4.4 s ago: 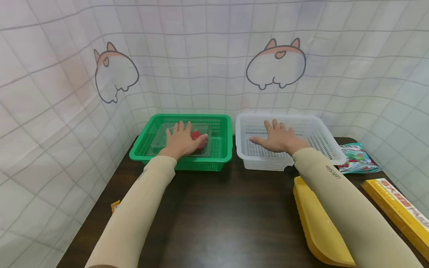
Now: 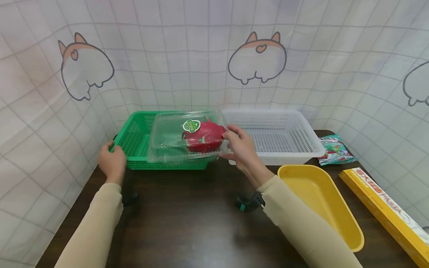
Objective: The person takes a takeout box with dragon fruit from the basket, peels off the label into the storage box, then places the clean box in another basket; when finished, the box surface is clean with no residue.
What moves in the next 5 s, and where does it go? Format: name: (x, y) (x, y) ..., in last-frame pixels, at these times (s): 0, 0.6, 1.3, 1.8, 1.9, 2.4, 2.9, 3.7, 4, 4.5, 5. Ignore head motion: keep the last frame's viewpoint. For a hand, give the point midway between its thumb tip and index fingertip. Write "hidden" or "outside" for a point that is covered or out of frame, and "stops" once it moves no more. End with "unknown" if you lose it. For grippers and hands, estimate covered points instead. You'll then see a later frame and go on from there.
clear takeout box with dragon fruit: (189, 137) (204, 168) (214, 187) (214, 196) (214, 197) (210, 198) (211, 199) (209, 201) (209, 200) (208, 200) (202, 208)
round green and white label: (192, 126) (206, 156) (218, 177) (215, 187) (215, 189) (212, 188) (212, 189) (210, 190) (210, 190) (209, 190) (205, 196)
left hand: (117, 143) (149, 152) (173, 166) (173, 175) stops
right hand: (225, 130) (241, 158) (251, 183) (249, 190) (248, 191) (244, 195) (244, 192) (234, 190) (220, 188) (215, 184) (212, 194)

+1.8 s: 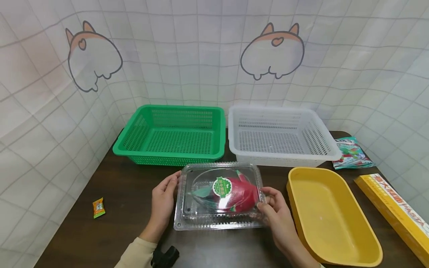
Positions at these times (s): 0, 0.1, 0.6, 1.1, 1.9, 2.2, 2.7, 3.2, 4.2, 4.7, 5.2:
clear takeout box with dragon fruit: (221, 196) (220, 197) (217, 198) (217, 199) (215, 201) (215, 200) (214, 200) (208, 208) (208, 208) (208, 208) (208, 205)
round green and white label: (223, 187) (222, 189) (219, 188) (218, 189) (216, 190) (216, 190) (215, 190) (211, 196) (208, 194) (210, 183) (215, 181)
right hand: (258, 193) (257, 194) (253, 197) (253, 195) (242, 192) (228, 189) (222, 184) (219, 194) (213, 193) (216, 183) (220, 179)

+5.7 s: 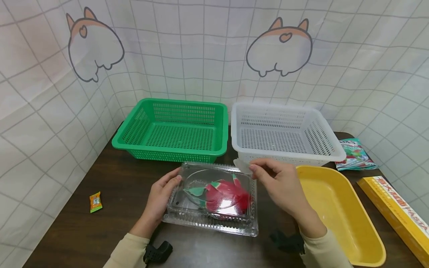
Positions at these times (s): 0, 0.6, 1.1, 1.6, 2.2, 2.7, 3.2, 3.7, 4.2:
round green and white label: (242, 166) (283, 177) (310, 187) (316, 199) (314, 200) stops
left hand: (181, 170) (182, 170) (182, 170) (182, 170) (182, 171) (182, 170) (181, 173) (176, 189) (179, 189)
right hand: (248, 167) (288, 179) (314, 187) (318, 197) (316, 199) (316, 200) (321, 193) (332, 156) (337, 142)

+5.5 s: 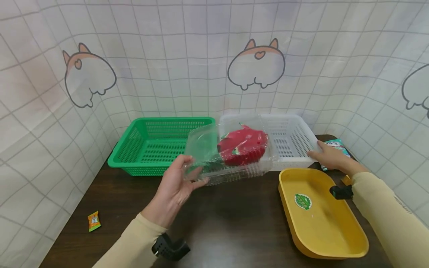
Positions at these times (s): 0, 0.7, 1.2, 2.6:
clear takeout box with dragon fruit: (229, 152) (245, 137) (254, 138) (263, 144)
left hand: (192, 156) (214, 138) (229, 130) (241, 136)

